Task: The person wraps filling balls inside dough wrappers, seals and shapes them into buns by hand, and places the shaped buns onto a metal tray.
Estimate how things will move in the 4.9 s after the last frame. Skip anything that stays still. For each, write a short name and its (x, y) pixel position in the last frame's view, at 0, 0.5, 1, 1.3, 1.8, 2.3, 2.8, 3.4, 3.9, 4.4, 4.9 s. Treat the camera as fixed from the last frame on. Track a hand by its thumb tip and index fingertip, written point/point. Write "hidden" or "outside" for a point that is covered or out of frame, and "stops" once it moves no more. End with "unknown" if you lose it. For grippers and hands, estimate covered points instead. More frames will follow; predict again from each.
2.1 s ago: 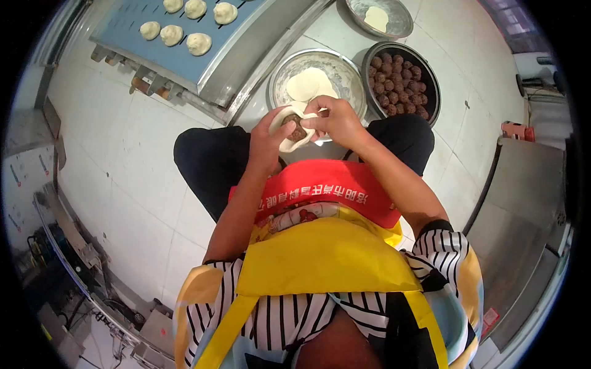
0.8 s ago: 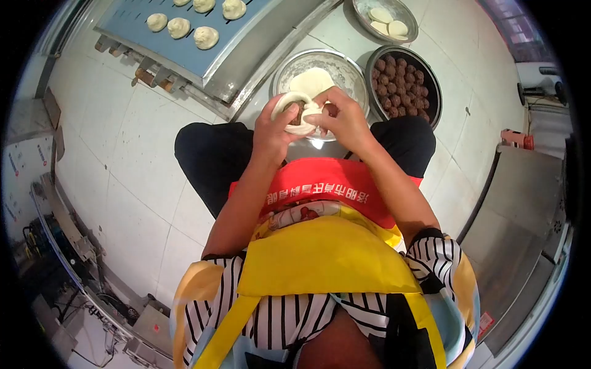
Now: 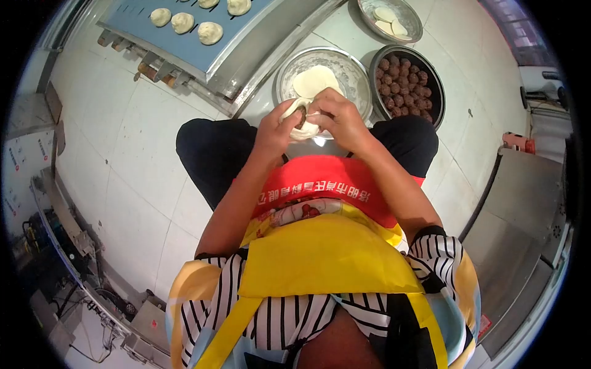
filled dough bun: (301, 119) (300, 118) (299, 106) (299, 109) (296, 117) (292, 118) (290, 114) (305, 113) (311, 107) (308, 107) (304, 111)
left hand: (299, 113)/(298, 102) (297, 113)/(298, 101) (271, 92)/(288, 83) (273, 88)/(298, 89) (281, 83)/(301, 95) (271, 90)/(294, 95) (270, 75)/(301, 94) (296, 83)/(312, 96) (283, 75)/(311, 82) (282, 77)/(308, 78) (285, 81)/(308, 85)
right hand: (310, 118)/(312, 113) (307, 116)/(311, 113) (305, 102)/(307, 99) (306, 110)/(307, 106) (303, 117)/(302, 113) (294, 124)/(296, 115) (291, 120)/(290, 102) (288, 127)/(294, 90) (295, 107)/(295, 83) (289, 113)/(294, 92) (289, 111)/(286, 91)

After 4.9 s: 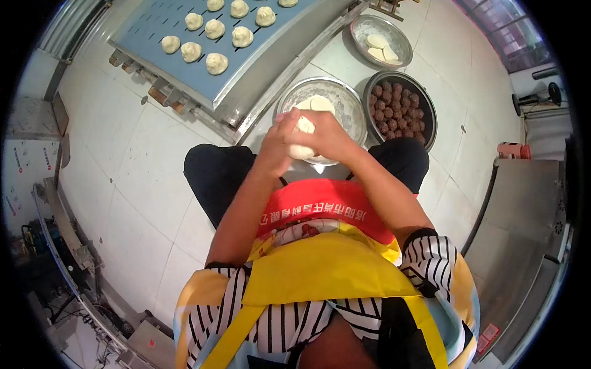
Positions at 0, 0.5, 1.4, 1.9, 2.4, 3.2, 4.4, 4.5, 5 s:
filled dough bun: (301, 137) (301, 141) (291, 136) (290, 133) (289, 135) (282, 131) (284, 117) (289, 122) (298, 128)
left hand: (284, 110)/(304, 113) (282, 112)/(302, 117) (276, 112)/(294, 113) (267, 113)/(286, 110) (272, 115)/(285, 113) (261, 115)/(274, 114) (292, 129)/(294, 110) (293, 136)/(304, 126) (276, 113)/(303, 113)
right hand: (288, 136)/(285, 119) (287, 139)/(284, 129) (277, 133)/(276, 128) (273, 126)/(272, 113) (271, 129)/(270, 120) (274, 134)/(285, 104) (302, 98)/(305, 109) (303, 100)/(305, 109) (329, 103)/(324, 89)

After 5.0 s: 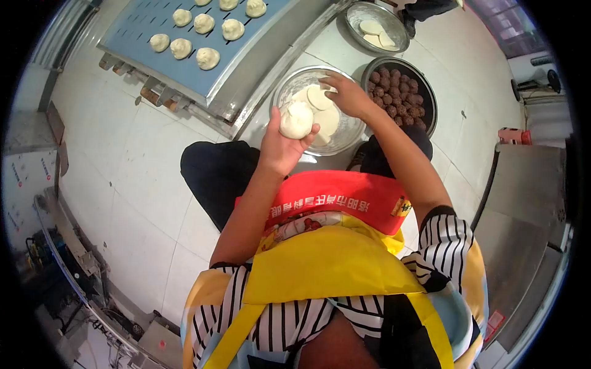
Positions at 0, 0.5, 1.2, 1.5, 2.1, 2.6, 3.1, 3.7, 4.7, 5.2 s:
filled dough bun: (295, 121) (302, 115) (282, 110) (276, 112) (261, 116) (236, 110) (206, 133) (201, 119) (144, 53) (142, 37)
left hand: (271, 106)/(300, 104) (272, 100)/(310, 107) (246, 94)/(283, 92) (240, 96)/(278, 92) (226, 101)/(265, 94) (203, 99)/(240, 89) (173, 116)/(216, 103) (171, 113)/(203, 97) (126, 79)/(138, 74) (144, 87)/(143, 91)
right hand: (327, 93)/(320, 78) (292, 141)/(294, 96) (264, 126)/(274, 91) (256, 128)/(266, 93) (244, 133)/(253, 98) (223, 125)/(219, 95) (194, 169)/(182, 118) (190, 147)/(177, 104) (147, 56)/(135, 49) (142, 41)/(138, 35)

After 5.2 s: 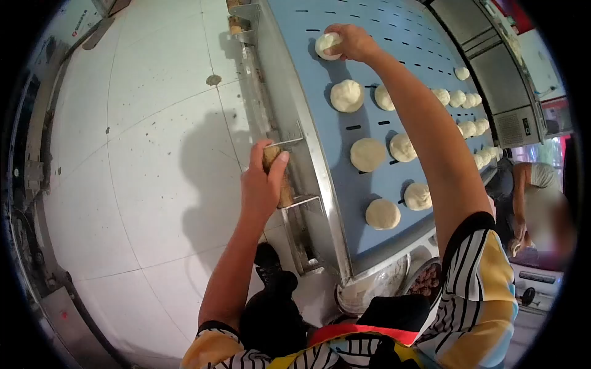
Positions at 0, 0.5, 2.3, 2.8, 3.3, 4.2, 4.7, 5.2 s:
round dough wrapper: hidden hidden hidden (357, 286) (356, 279) (423, 321) (424, 326) (430, 304)
left hand: (286, 155)/(271, 145) (287, 153)/(277, 145) (269, 160)/(244, 149) (426, 315)/(431, 296) (403, 298)/(408, 285) (417, 313)/(418, 305) (417, 315)/(427, 310) (420, 290)/(428, 292)
right hand: (326, 53)/(326, 35) (326, 59)/(316, 41) (485, 202)/(487, 188) (358, 291)/(359, 282) (363, 293)/(363, 289) (421, 333)/(427, 328) (436, 327)/(439, 321) (433, 318)/(434, 310)

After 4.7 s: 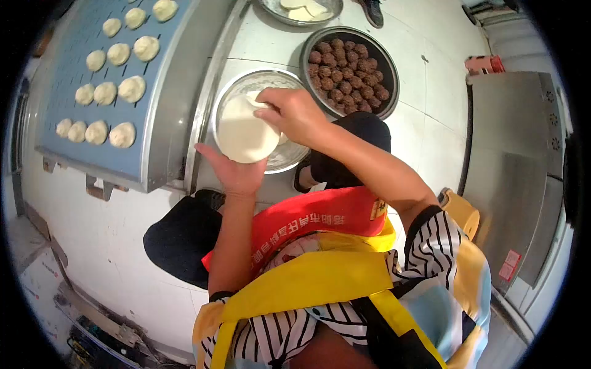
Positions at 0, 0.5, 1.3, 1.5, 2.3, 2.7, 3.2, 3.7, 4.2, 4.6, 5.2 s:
round dough wrapper: (247, 131) (258, 95) (242, 122) (248, 113) (222, 183) (236, 197) (236, 194) (231, 198) (231, 198) (222, 189) (223, 188)
brown filling ball: hidden hidden (323, 84) (320, 70) (215, 180) (229, 190) (230, 185) (228, 189) (231, 191) (222, 183) (229, 188)
left hand: (201, 142)/(237, 111) (211, 110)/(247, 89) (208, 120)/(232, 110) (215, 111)/(240, 101) (208, 186)/(210, 159) (227, 196)/(223, 169) (227, 188)/(219, 165) (225, 190)/(218, 170) (228, 191)/(222, 170) (221, 184)/(215, 168) (219, 183)/(214, 168)
right hand: (259, 113)/(260, 102) (267, 104)/(260, 96) (318, 87)/(323, 78) (320, 75)/(323, 66) (235, 141)/(236, 136) (229, 159)/(233, 158) (228, 166)/(231, 162) (226, 175)/(228, 171) (231, 183)/(232, 180) (227, 175)/(226, 168) (226, 184)/(223, 178)

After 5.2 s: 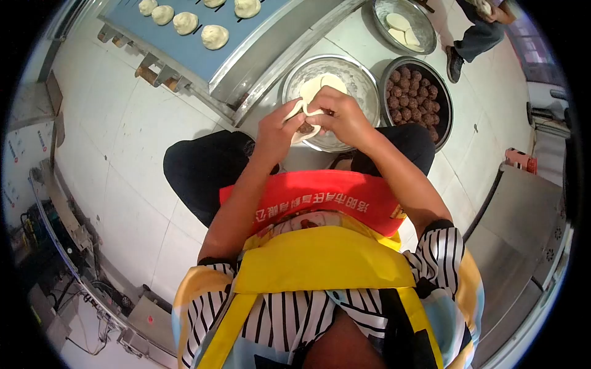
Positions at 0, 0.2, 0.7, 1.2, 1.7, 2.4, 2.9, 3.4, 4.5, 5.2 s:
brown filling ball: (305, 126) (306, 130) (302, 118) (300, 120) (307, 113) (302, 119) (299, 123) (296, 122) hidden hidden
left hand: (302, 116)/(299, 103) (305, 117)/(305, 105) (302, 114)/(306, 101) (303, 114)/(302, 101) (303, 111)/(300, 101) (299, 115)/(301, 103) (280, 109)/(299, 103) (273, 98)/(301, 101) (275, 89)/(299, 103) (289, 90)/(312, 102)
right hand: (311, 119)/(310, 112) (312, 119)/(313, 114) (317, 118)/(320, 111) (311, 118)/(313, 115) (314, 116)/(322, 110) (307, 126)/(309, 119) (308, 122)/(309, 119) (304, 127)/(302, 119) (290, 136)/(294, 123) (287, 142)/(297, 104)

